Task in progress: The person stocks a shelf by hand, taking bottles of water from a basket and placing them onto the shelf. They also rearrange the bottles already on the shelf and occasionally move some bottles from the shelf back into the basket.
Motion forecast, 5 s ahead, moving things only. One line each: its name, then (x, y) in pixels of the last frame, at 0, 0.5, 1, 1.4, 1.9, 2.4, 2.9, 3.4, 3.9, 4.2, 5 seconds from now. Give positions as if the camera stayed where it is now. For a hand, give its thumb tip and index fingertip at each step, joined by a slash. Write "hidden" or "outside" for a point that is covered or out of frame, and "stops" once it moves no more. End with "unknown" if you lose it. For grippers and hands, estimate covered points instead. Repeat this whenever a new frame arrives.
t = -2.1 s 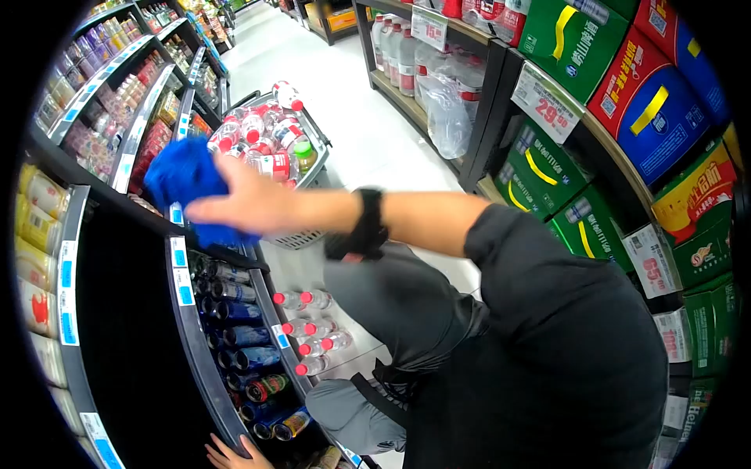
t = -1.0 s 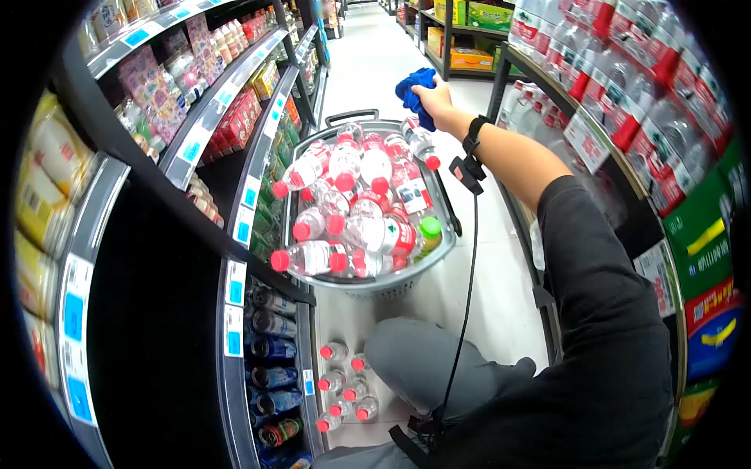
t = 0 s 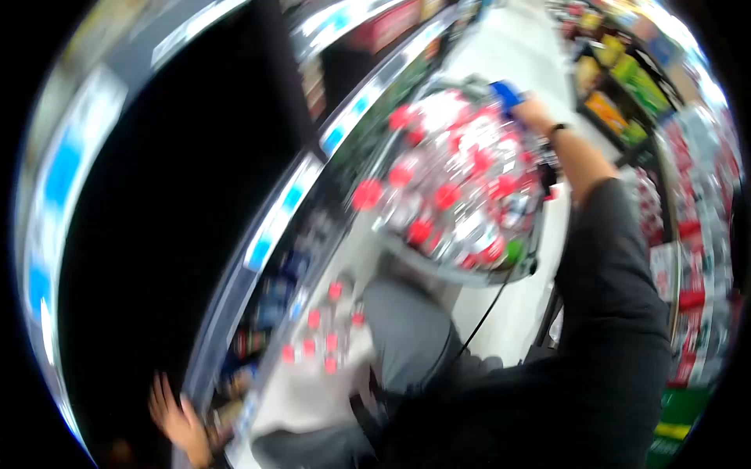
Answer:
blue cloth: (506, 96) (551, 100) stops
red-capped water bottle: (293, 351) (293, 351) (293, 351) (293, 351) (293, 351) (316, 324) (310, 333) (200, 351) (184, 140) (204, 80) (200, 72)
left hand: (180, 392)/(161, 371) (196, 362)/(174, 342) (205, 367)/(182, 348) (206, 367)/(183, 350) (206, 366)/(188, 353) (313, 330)/(309, 310) (310, 342)/(308, 326) (203, 383)/(165, 357) (172, 111)/(152, 97) (194, 52)/(179, 48) (232, 104)/(225, 77)
right hand: (515, 100)/(518, 94) (539, 125)/(530, 100) (296, 414)/(285, 409) (300, 439)/(293, 432) (294, 350)/(292, 342) (315, 345)/(321, 337) (320, 355)/(330, 353) (335, 375)/(341, 366) (308, 374)/(324, 372) (320, 305)/(333, 304) (325, 253)/(333, 253)

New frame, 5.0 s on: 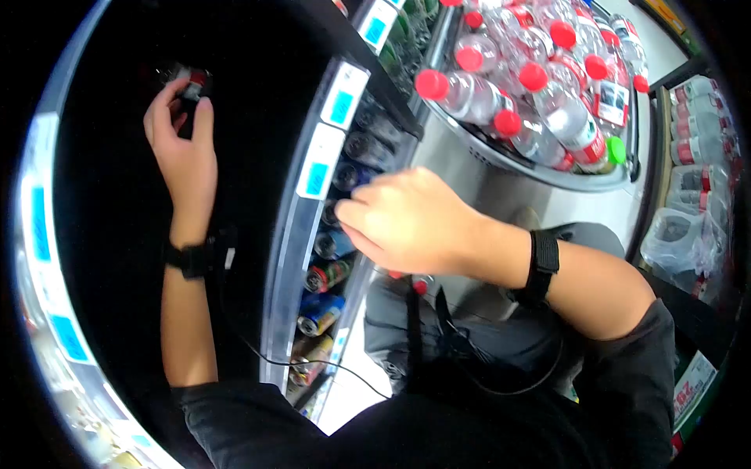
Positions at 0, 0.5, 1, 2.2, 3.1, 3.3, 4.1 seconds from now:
red-capped water bottle: (405, 270) (405, 270) (400, 274) (193, 107) (192, 79) stops
left hand: (203, 101)/(185, 80) (392, 270)/(383, 253) (391, 277)/(391, 266) (152, 81)/(141, 77) (248, 100)/(225, 69) (379, 244)/(376, 230) (392, 247)/(378, 245)
right hand: (358, 222)/(370, 219) (385, 264)/(391, 252) (415, 291)/(421, 277) (387, 266)/(398, 258) (384, 199)/(395, 193) (376, 227)/(392, 216) (417, 270)/(424, 262)

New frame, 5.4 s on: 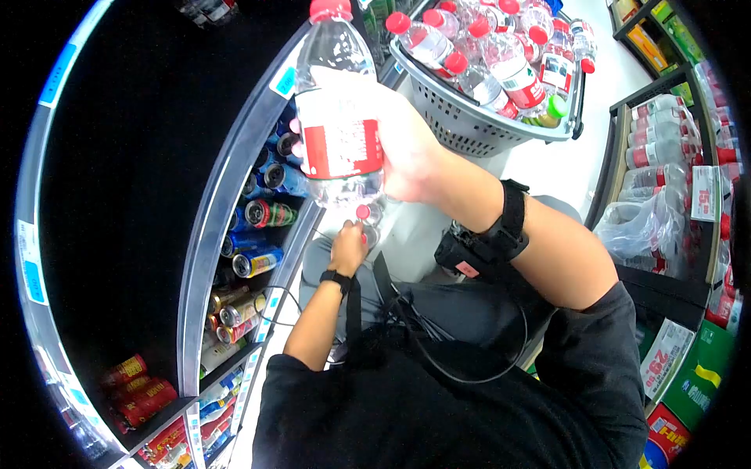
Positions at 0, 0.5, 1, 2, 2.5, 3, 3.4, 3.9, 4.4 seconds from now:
red-capped water bottle: (339, 111) (339, 138) (309, 126) outside outside outside outside hidden hidden
red-capped water bottle: (365, 237) (294, 242) (159, 160) outside outside (225, 2) stops
left hand: (360, 235)/(360, 228) (277, 249)/(258, 233) (130, 154)/(114, 138) outside outside (188, 164)/(177, 150) (168, 268)/(160, 259) stops
right hand: (321, 70)/(302, 95) (324, 86)/(306, 119) (298, 77)/(246, 127) outside outside outside outside outside outside

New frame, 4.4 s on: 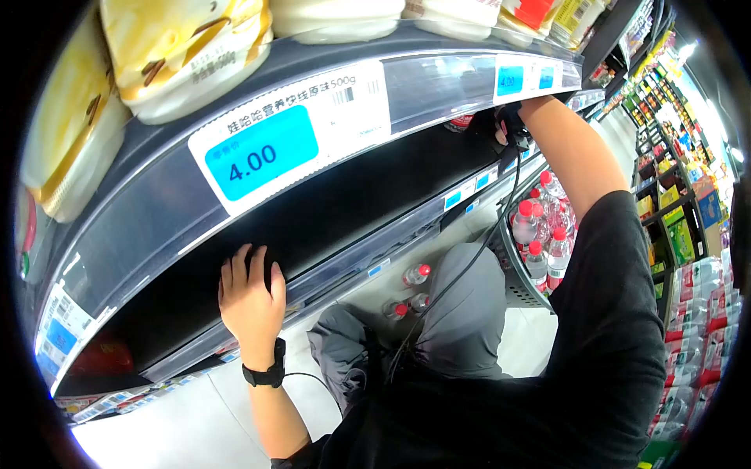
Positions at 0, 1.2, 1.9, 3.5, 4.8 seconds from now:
red-capped water bottle: (394, 311) (395, 309) (481, 241) (487, 110) (463, 112)
right hand: (476, 61)/(474, 57) (404, 312)/(397, 299) (499, 233)/(510, 215) (495, 82)/(510, 65) (521, 282)/(522, 276)

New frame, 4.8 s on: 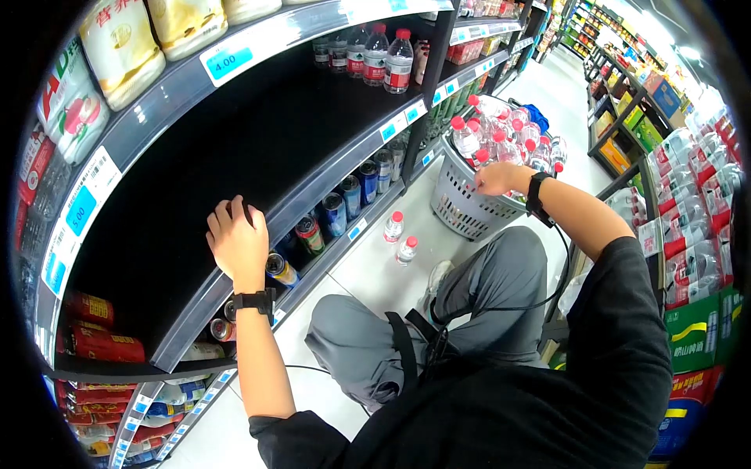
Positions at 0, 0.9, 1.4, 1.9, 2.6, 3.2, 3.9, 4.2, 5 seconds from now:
red-capped water bottle: (394, 227) (394, 227) (395, 226) (398, 223) (403, 218) (428, 201) (401, 109) (345, 136) (295, 141)
red-capped water bottle: (406, 250) (406, 250) (406, 250) (400, 239) (397, 238) (409, 192) (364, 90) (297, 129) (234, 171)
left hand: (247, 206)/(238, 198) (245, 206)/(238, 199) (243, 210)/(240, 204) (242, 212)/(237, 205) (242, 215)/(233, 204) (241, 211)/(233, 204) (333, 148)/(333, 156) (283, 171)/(326, 154) (227, 202)/(252, 174)
right hand: (481, 187)/(482, 185) (428, 232)/(418, 217) (414, 245)/(407, 238) (401, 239)/(396, 230) (396, 239)/(393, 230) (417, 195)/(412, 183) (372, 73)/(364, 56) (305, 98)/(292, 80) (272, 118)/(260, 89)

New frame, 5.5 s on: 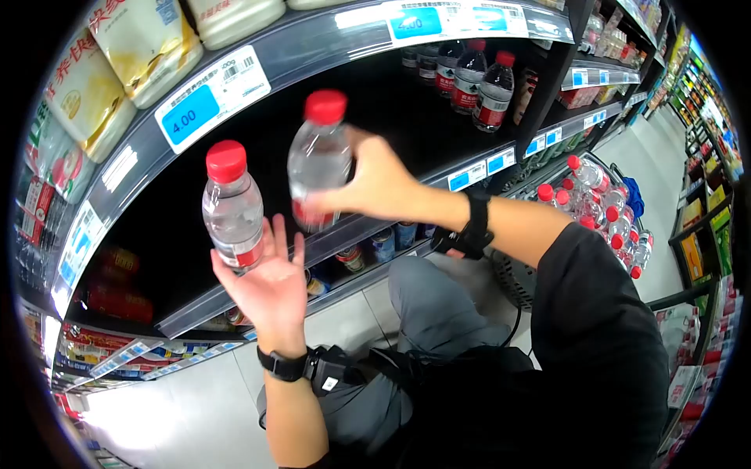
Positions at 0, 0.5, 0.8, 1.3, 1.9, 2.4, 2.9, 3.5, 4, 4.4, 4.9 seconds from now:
red-capped water bottle: (319, 162) (401, 76) (401, 73) (389, 69) (390, 60) stops
red-capped water bottle: (232, 209) (219, 251) (242, 243) (276, 247) (264, 228) (337, 144) (411, 79) (403, 72) (406, 68) stops
left hand: (217, 246)/(251, 217) (215, 280)/(248, 253) (225, 279)/(263, 256) (236, 279)/(281, 255) (238, 268)/(286, 244) (272, 260)/(274, 230) (257, 264)/(259, 229) (267, 256)/(269, 221) (270, 258)/(271, 222) (327, 229)/(323, 206) (358, 189)/(346, 171)
right hand: (313, 200)/(313, 143) (385, 79)/(414, 59) (388, 78)/(411, 73) (380, 82)/(389, 72) (330, 193)/(312, 162) (335, 165)/(333, 127) (399, 79)/(420, 69) (400, 94)/(403, 75) (403, 91)/(408, 81) (490, 148)/(490, 147) (591, 210)/(593, 203)

